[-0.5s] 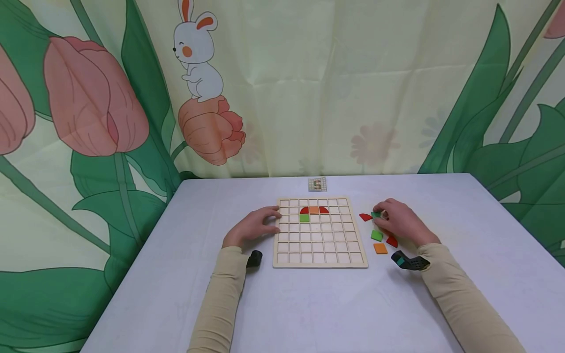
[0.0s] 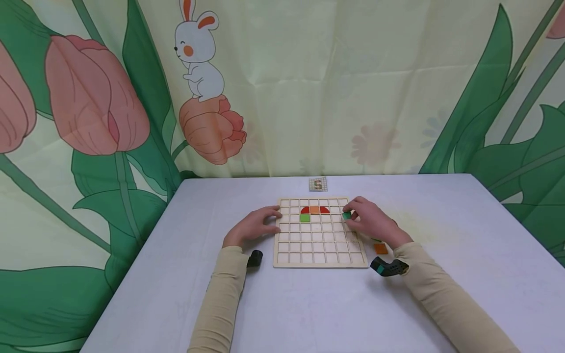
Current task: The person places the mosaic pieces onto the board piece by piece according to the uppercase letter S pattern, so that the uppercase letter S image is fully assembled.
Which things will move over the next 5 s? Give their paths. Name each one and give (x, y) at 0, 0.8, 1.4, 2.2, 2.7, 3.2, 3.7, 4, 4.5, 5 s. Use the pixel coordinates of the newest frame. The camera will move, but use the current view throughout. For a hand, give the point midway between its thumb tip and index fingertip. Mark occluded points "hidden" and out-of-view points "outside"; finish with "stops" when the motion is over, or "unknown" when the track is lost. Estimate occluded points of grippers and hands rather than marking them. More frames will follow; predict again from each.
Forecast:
dark green quarter-circle tile: (347, 216) (323, 221) (306, 226) stops
right hand: (349, 219) (310, 228) (308, 229) (308, 229) (308, 228) (330, 221) (380, 219) (390, 224) (394, 233) (395, 229)

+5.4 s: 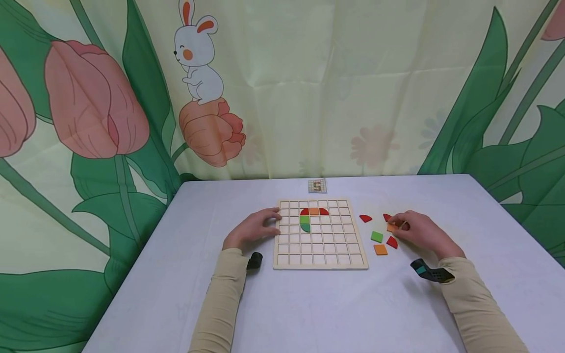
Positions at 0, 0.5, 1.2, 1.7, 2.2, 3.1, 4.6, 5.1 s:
orange square tile: (391, 227) (389, 221) (345, 225) (327, 228) (319, 227) stops
right hand: (393, 231) (391, 222) (346, 228) (329, 230) (321, 229) (319, 230) (375, 220) (390, 221)

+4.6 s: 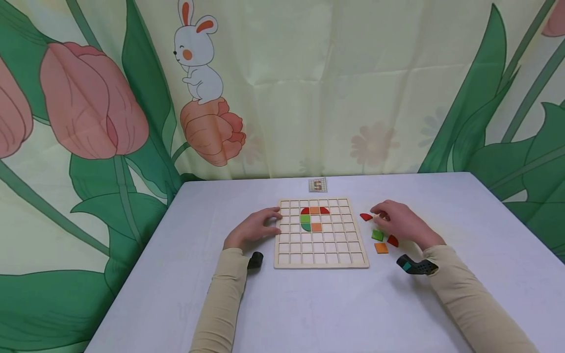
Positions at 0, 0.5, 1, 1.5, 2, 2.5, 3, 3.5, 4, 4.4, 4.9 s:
red quarter-circle tile: hidden (389, 215) (387, 215) (385, 215) (382, 215) (381, 217) (374, 213) (347, 217) (330, 226) stops
right hand: (376, 219) (391, 219) (389, 220) (386, 219) (381, 219) (385, 220) (375, 218) (348, 223) (330, 231) stops

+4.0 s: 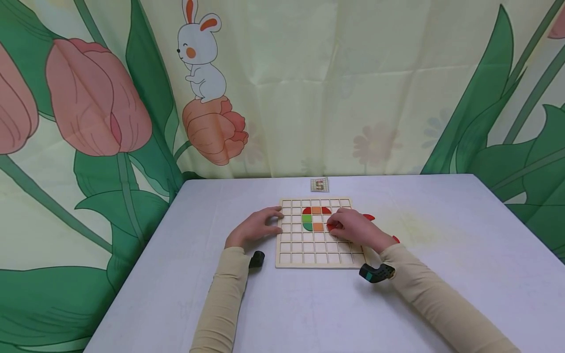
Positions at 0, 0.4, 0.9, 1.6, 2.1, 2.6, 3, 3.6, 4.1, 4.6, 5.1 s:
right hand: (332, 231) (331, 230) (330, 230) (330, 230) (344, 223) (390, 226) (391, 233) (378, 237) stops

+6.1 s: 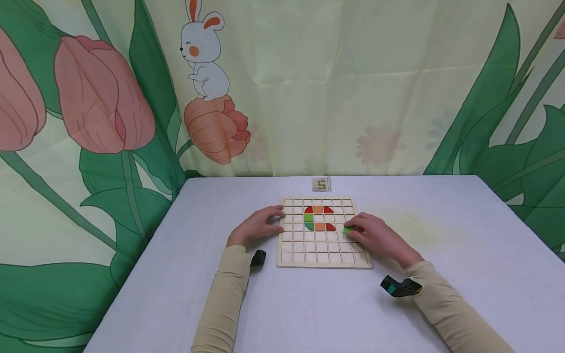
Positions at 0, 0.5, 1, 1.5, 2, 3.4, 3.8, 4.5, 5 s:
light green square tile: (349, 230) (336, 236) (333, 237) stops
right hand: (350, 233) (337, 239) (337, 240) (335, 240) (336, 239) (393, 246) (390, 244) (389, 242) (387, 239)

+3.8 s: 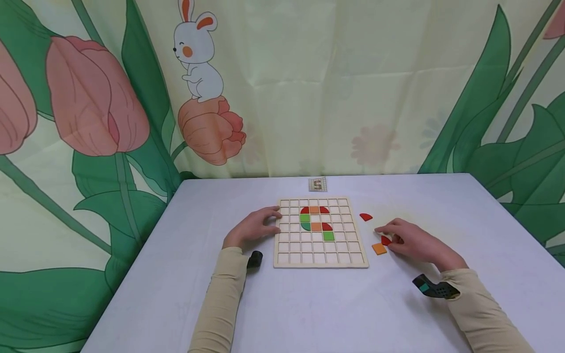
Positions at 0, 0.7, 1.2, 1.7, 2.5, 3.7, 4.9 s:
red quarter-circle tile: (386, 240) (384, 237) (383, 234) (349, 237) (335, 243) (329, 246) (328, 246)
right hand: (385, 243) (385, 241) (382, 238) (346, 243) (335, 248) stops

